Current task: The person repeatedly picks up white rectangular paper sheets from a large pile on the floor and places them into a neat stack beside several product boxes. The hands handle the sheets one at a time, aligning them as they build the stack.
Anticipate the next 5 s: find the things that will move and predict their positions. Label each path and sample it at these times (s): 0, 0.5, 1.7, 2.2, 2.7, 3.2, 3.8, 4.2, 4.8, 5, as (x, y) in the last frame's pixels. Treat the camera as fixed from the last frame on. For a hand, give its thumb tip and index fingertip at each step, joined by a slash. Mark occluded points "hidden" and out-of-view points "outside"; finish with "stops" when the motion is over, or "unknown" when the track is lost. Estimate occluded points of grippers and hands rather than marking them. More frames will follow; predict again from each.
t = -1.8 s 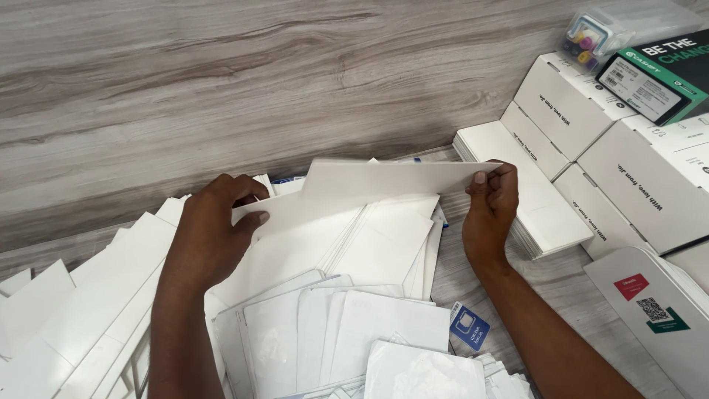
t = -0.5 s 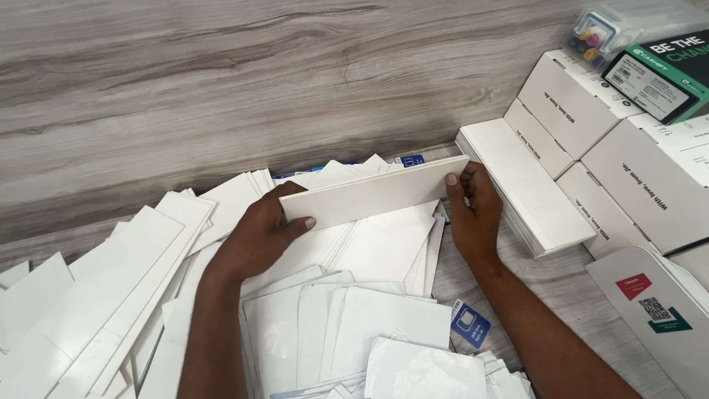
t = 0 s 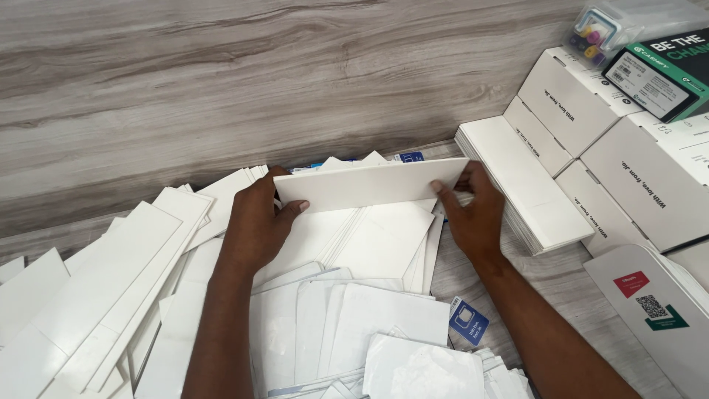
bunch of white paper sheets: (371, 185) (369, 182) (540, 184) (549, 178) (573, 173) (561, 163) (557, 164) (545, 169) stops
bunch of white paper sheets: (305, 242) (305, 242) (305, 242) (305, 242) (305, 242) (305, 242) (305, 242) (349, 205) stops
left hand: (308, 202)/(293, 182) (305, 200)/(286, 194) (307, 198)/(293, 194) (307, 199)/(294, 193) (306, 200)/(295, 192) (306, 201)/(295, 193) (333, 226)/(307, 192) (340, 234)/(308, 189) (338, 237)/(302, 193) (338, 237)/(302, 186)
right hand: (435, 180)/(454, 168) (442, 183)/(446, 173) (558, 242)/(555, 247) (577, 249)/(576, 238) (545, 241)/(561, 221) (518, 199)/(527, 184) (517, 198)/(527, 184) (513, 200)/(532, 181) (511, 199)/(528, 185) (510, 201)/(528, 186)

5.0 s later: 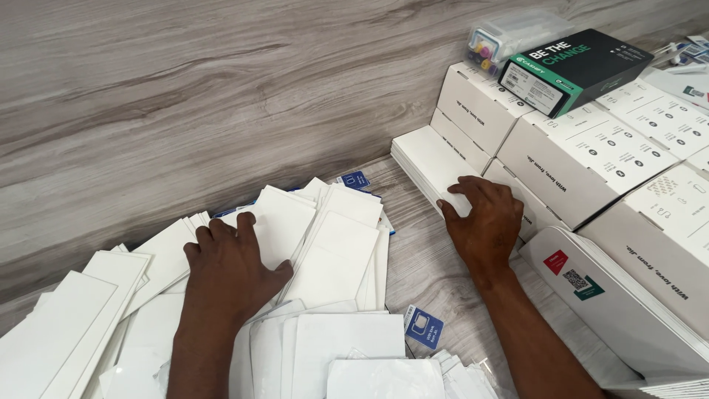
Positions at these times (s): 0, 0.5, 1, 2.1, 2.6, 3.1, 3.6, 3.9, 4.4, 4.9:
bunch of white paper sheets: (269, 239) (268, 222) (306, 241) (342, 255) (348, 204) (333, 219) stops
left hand: (286, 270)/(241, 226) (286, 248)/(253, 197) (319, 270)/(294, 214) (360, 287)/(329, 217) (264, 213)/(232, 206) (280, 219)/(263, 224) (277, 231)/(252, 213) (279, 234)/(246, 208) (276, 232)/(238, 203) (273, 232)/(242, 215)
right hand: (442, 207)/(453, 191) (379, 252)/(370, 217) (380, 249)/(372, 218) (389, 228)/(392, 207) (411, 212)/(414, 198) (393, 230)/(410, 218) (398, 222)/(422, 202) (395, 231)/(418, 198) (401, 229)/(418, 200) (398, 227)/(413, 217)

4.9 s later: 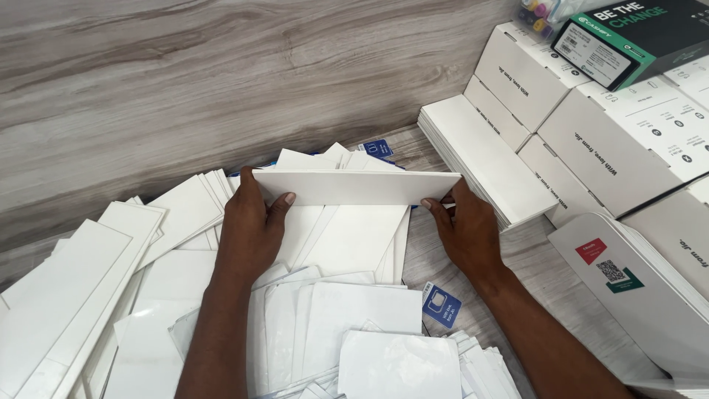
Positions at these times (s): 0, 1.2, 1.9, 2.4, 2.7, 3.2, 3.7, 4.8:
bunch of white paper sheets: (357, 187) (466, 136) (491, 154) (493, 152) (489, 151) (483, 144) (472, 129) (492, 153)
left hand: (292, 196)/(260, 175) (266, 171)/(252, 161) (265, 170)/(261, 169) (267, 172)/(269, 183) (265, 172)/(271, 185) (269, 173)/(273, 185) (274, 174)/(277, 186) (277, 174)/(280, 182)
right hand: (424, 200)/(441, 191) (501, 210)/(492, 210) (523, 217)/(515, 212) (525, 210)/(523, 217) (515, 213)/(532, 221) (483, 174)/(493, 160) (458, 148)/(478, 133) (429, 117)/(458, 95)

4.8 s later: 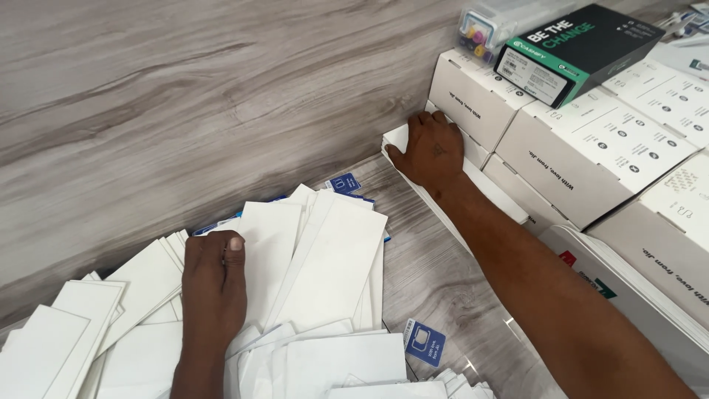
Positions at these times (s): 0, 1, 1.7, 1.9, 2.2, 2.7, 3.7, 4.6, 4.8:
bunch of white paper sheets: (335, 266) (336, 264) (342, 274) (343, 273) (343, 274) (340, 272) (329, 245) (327, 221) (374, 193)
left hand: (234, 238)/(240, 243) (265, 257)/(245, 242) (350, 318)/(312, 251) (349, 316)/(314, 249) (344, 312)/(314, 249) (340, 305)/(308, 246) (323, 273)/(289, 237) (322, 250)/(306, 229) (307, 263)/(287, 246)
right hand: (391, 151)/(416, 127) (356, 236)/(367, 202) (363, 237)/(376, 203) (363, 237)/(376, 206) (365, 238)/(378, 212) (358, 241)/(372, 211) (363, 238)/(369, 212) (352, 283)/(349, 239) (372, 253)/(369, 231)

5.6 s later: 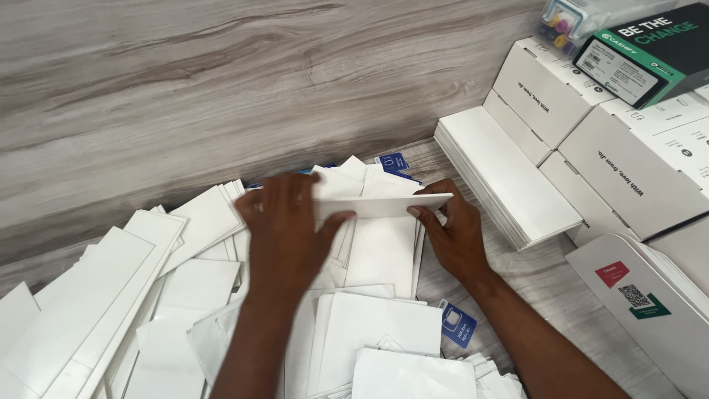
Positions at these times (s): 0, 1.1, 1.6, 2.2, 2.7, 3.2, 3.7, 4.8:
bunch of white paper sheets: (360, 206) (390, 140) (541, 181) (540, 171) (533, 170) (590, 126) stops
bunch of white paper sheets: (382, 249) (382, 249) (382, 249) (382, 249) (382, 249) (382, 249) (382, 214) (436, 195)
left hand: (345, 212)/(311, 181) (249, 184)/(260, 184) (249, 184)/(268, 194) (251, 184)/(272, 198) (274, 184)/(280, 201) (357, 236)/(334, 210) (374, 264)/(354, 221) (407, 254)/(393, 236)
right hand: (410, 207)/(417, 202) (455, 182)/(448, 178) (562, 246)/(547, 250) (557, 239)/(557, 241) (554, 231)/(562, 243) (409, 220)/(429, 182) (397, 230)/(419, 175) (483, 176)/(512, 124)

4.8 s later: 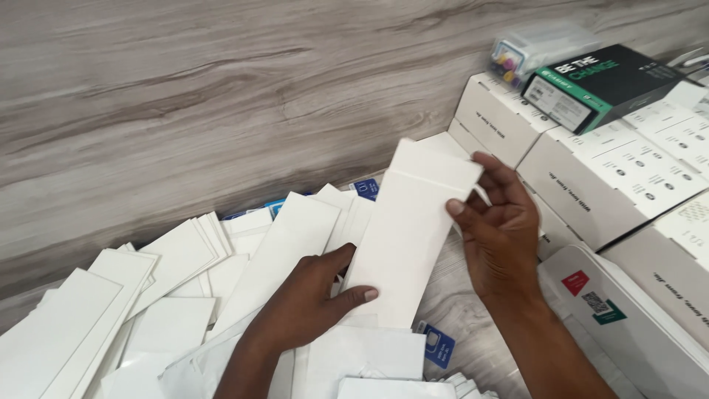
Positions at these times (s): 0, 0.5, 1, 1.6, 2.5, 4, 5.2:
bunch of white paper sheets: (404, 238) (331, 232) (324, 257) (335, 246) (333, 233) (485, 219) (481, 189)
left hand: (383, 287)/(369, 269) (270, 246)/(267, 227) (302, 261)/(299, 240) (287, 254)/(261, 230) (272, 241)/(257, 232) (249, 222)/(263, 231) (251, 224)/(271, 242)
right hand: (450, 209)/(473, 160) outside (516, 180)/(572, 140) (413, 242)/(424, 227) (418, 240)/(427, 233) (526, 272)/(514, 277) (505, 249)/(512, 259)

